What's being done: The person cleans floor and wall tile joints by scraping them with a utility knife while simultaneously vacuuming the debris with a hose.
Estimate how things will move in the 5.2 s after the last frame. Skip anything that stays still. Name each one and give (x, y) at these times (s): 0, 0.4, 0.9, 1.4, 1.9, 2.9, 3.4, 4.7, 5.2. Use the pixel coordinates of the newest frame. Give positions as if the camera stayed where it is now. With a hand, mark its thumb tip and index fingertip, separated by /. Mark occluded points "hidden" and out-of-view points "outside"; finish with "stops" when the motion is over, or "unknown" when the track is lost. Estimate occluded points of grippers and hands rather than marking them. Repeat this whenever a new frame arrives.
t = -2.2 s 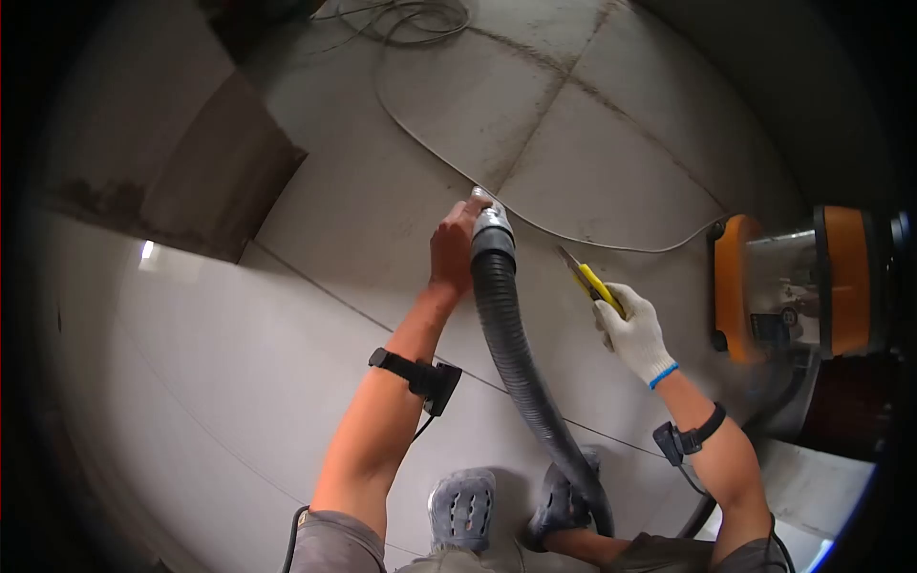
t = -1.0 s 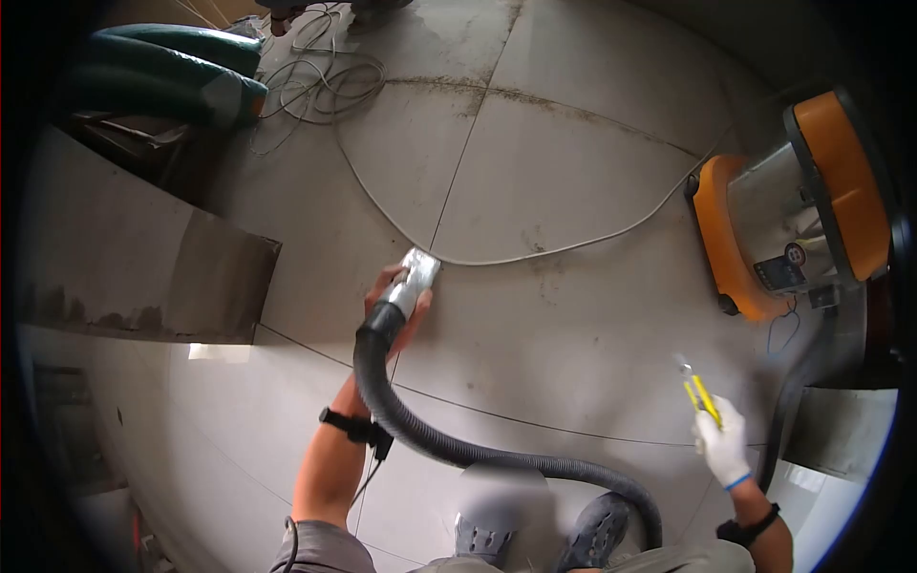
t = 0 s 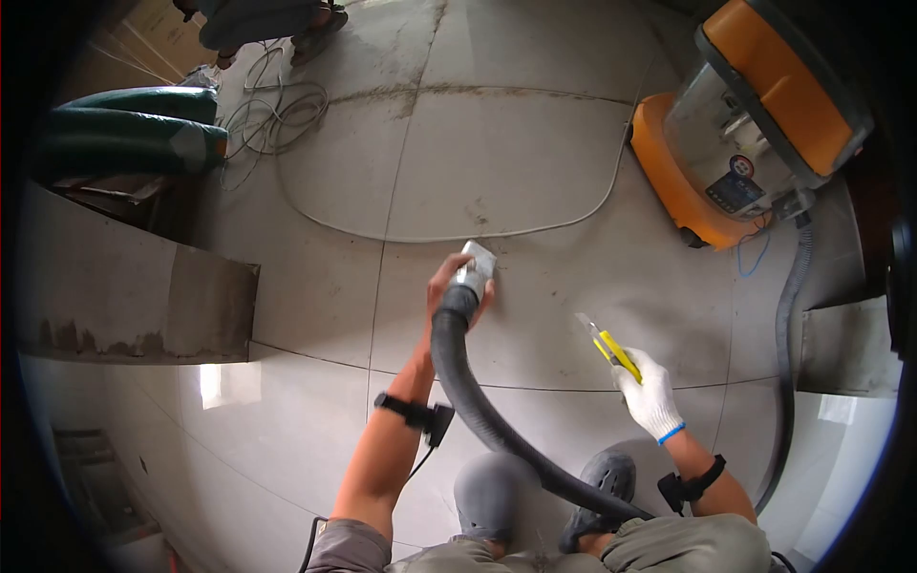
black ribbed vacuum hose with taped nozzle: (461, 390) (440, 379) (440, 370) (425, 339) (403, 339) (402, 327) (397, 334) stops
yellow utility knife: (613, 350) (545, 291) (519, 271) (501, 270) (490, 256) (491, 218) (487, 244) (503, 233) (492, 211)
left hand: (489, 283)/(472, 260) (478, 266)/(463, 244) (470, 261)/(454, 237) (459, 228)/(443, 207) (454, 232)/(439, 207) (454, 221)/(440, 197) (448, 223)/(432, 201) stops
right hand: (617, 368)/(619, 353) (559, 307)/(559, 289) (538, 284)/(536, 283) (522, 300)/(520, 277) (503, 270)/(496, 251) (495, 224)/(491, 215) (493, 251)/(492, 237) (507, 239)/(505, 228) (499, 227)/(496, 220)

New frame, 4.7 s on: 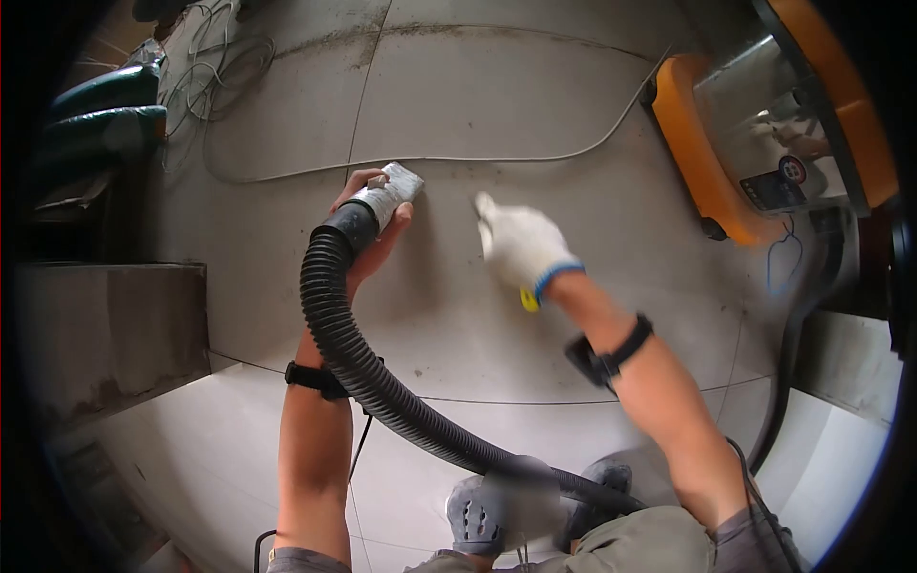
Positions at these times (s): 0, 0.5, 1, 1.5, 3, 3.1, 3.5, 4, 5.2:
black ribbed vacuum hose with taped nozzle: (351, 361) (347, 363) (353, 362) (346, 364) (344, 361) (343, 361) (424, 347) (347, 432) (403, 485)
yellow utility knife: (483, 218) (469, 188) (466, 184) (497, 216) (468, 204) (465, 190) (587, 258) (666, 307) (552, 324)
left hand: (413, 205)/(389, 177) (410, 208)/(385, 178) (412, 206)/(387, 176) (411, 208)/(386, 178) (409, 206)/(385, 177) (410, 210)/(390, 181) (483, 194)/(470, 162) (471, 313)/(471, 271) (511, 361)/(491, 314)
right hand: (489, 227)/(485, 209) (478, 211)/(474, 198) (466, 188)/(468, 176) (503, 231)/(499, 209) (475, 215)/(470, 203) (474, 210)/(469, 197) (592, 266)/(587, 242) (667, 317)/(663, 297) (561, 336)/(549, 303)

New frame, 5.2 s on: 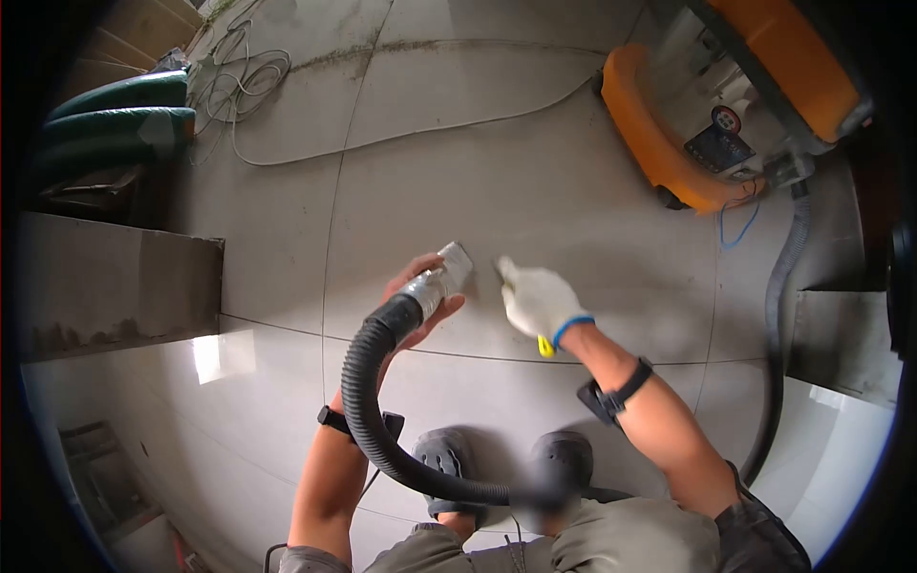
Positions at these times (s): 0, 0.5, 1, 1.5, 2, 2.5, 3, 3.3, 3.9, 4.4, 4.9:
black ribbed vacuum hose with taped nozzle: (361, 408) (394, 420) (360, 425) (396, 343) (324, 466) (298, 481) (311, 496) (297, 497) stops
yellow utility knife: (506, 279) (485, 220) (466, 242) (586, 293) (565, 328) (572, 336) (538, 346) (451, 352) (403, 349) (370, 339) (353, 345)
left hand: (461, 302)/(444, 262) (465, 298)/(445, 255) (430, 310)/(404, 273) (493, 229)/(493, 191) (412, 379)/(406, 338) (342, 373)/(319, 343) (359, 397)/(341, 363) (325, 393)/(303, 368) (349, 391)/(330, 356) (324, 391)/(302, 362) (324, 395)/(304, 369)
right hand: (512, 288)/(504, 263) (489, 228)/(483, 208) (472, 250)/(465, 224) (583, 297)/(583, 270) (566, 334)/(557, 301) (570, 346)/(569, 314) (539, 360)/(539, 320) (448, 374)/(454, 353) (428, 358)/(408, 338) (383, 353)/(373, 329) (375, 354)/(371, 342)

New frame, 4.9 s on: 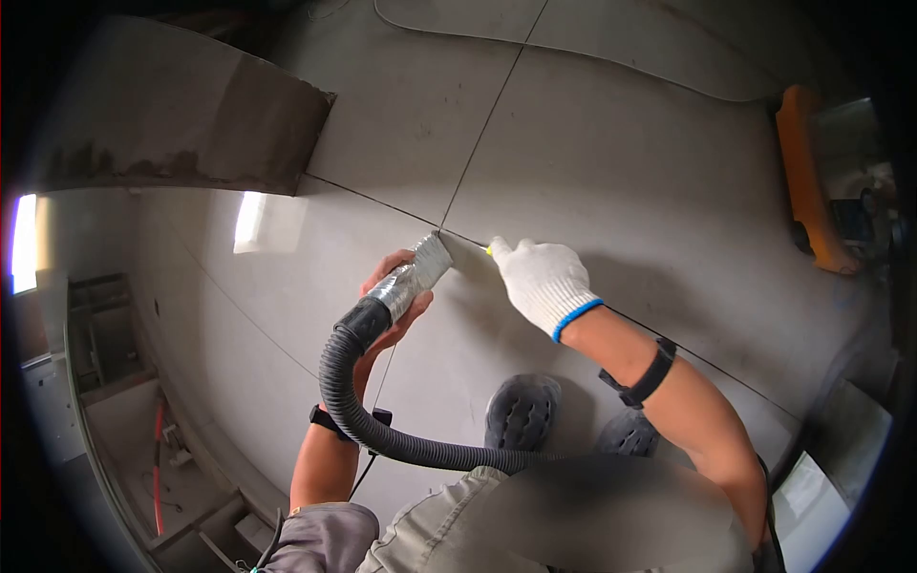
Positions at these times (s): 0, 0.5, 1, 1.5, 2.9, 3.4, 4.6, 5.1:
black ribbed vacuum hose with taped nozzle: (348, 415) (396, 425) (507, 421) (527, 400) (562, 452) (575, 451) (576, 461) (578, 465)
yellow utility knife: (491, 251) (602, 306) (695, 358) (741, 405) (712, 375) (737, 390) (726, 374) (727, 373)
left hand: (431, 299)/(413, 261) (514, 320)/(515, 275) (647, 371)/(671, 348) (671, 387)/(695, 362) (663, 385)/(691, 354) (679, 382)/(706, 351) (669, 379)/(696, 346) (668, 380)/(695, 346)
right hand: (519, 269)/(512, 254) (633, 331)/(619, 303) (704, 382)/(704, 352) (742, 424)/(748, 401) (718, 388)/(716, 371) (735, 404)/(741, 382) (732, 392)/(732, 372) (734, 385)/(732, 365)

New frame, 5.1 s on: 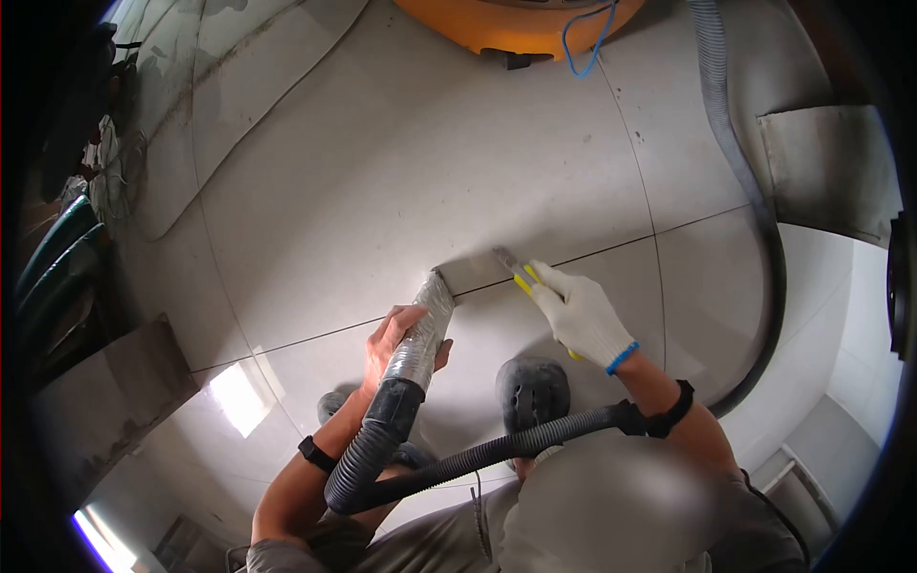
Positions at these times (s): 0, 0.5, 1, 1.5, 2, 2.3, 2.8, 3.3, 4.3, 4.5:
black ribbed vacuum hose with taped nozzle: (347, 484) (349, 488) (321, 464) (363, 417) (464, 299) (509, 288) (505, 237) (500, 213) (515, 306) (508, 357)
yellow utility knife: (526, 278) (500, 297) (548, 274) (718, 284) (722, 274) (719, 264) (721, 263) (724, 262) (725, 261) (723, 271)
left hand: (448, 344)/(423, 308) (442, 344)/(418, 308) (409, 309)/(369, 275) (518, 261)/(499, 211) (624, 173)/(615, 132) (655, 157)/(643, 114) (644, 138)/(630, 100) (639, 141)/(646, 109) (657, 223)/(653, 182) (633, 223)/(642, 186)
right hand: (538, 287)/(536, 260) (514, 308)/(515, 286) (563, 288)/(559, 262) (715, 294)/(724, 285) (718, 290)/(729, 276) (718, 281)/(729, 266) (719, 280)/(730, 265) (719, 279)/(732, 265) (721, 278)/(733, 264) (720, 277)/(725, 262)

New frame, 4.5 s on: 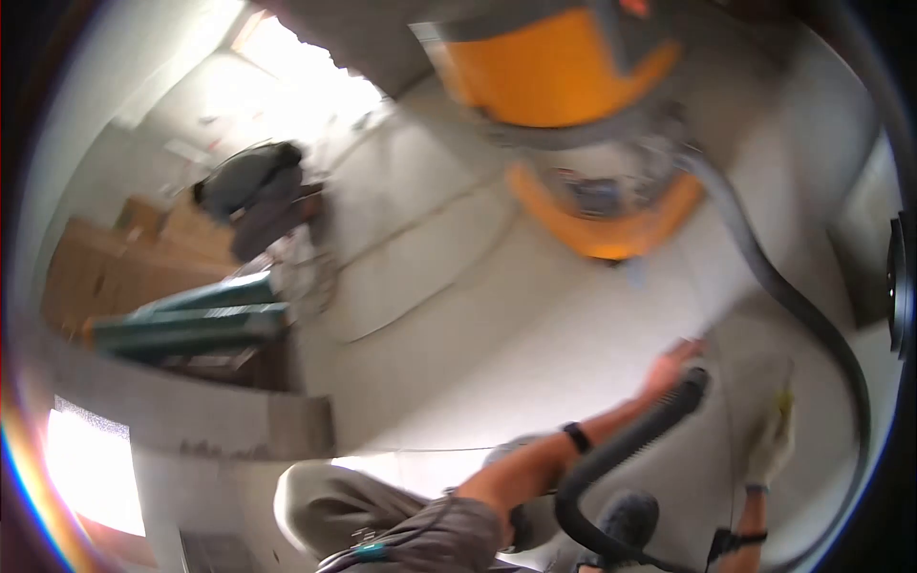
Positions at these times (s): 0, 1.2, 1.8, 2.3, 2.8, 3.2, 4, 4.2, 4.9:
black ribbed vacuum hose with taped nozzle: (580, 480) (564, 434) (536, 471) (547, 466) (550, 468) (555, 470) (582, 477) (612, 457) (756, 364)
yellow utility knife: (784, 401) (729, 375) (764, 401) (752, 404) (727, 429) (742, 400) (806, 367) (801, 366) (859, 319)
left hand: (693, 376)/(701, 343) (700, 373)/(699, 335) (667, 426)/(677, 390) (675, 421)/(682, 383) (677, 421)/(684, 383) (679, 417)/(689, 384) (707, 411)/(713, 374) (736, 376)/(739, 338) (833, 296)/(827, 262)
right hand: (778, 408)/(789, 391) (723, 389)/(733, 372) (757, 411)/(769, 398) (744, 421)/(758, 405) (719, 445)/(726, 433) (761, 421)/(754, 401) (815, 386)/(812, 359) (803, 385)/(806, 363) (853, 330)/(866, 324)

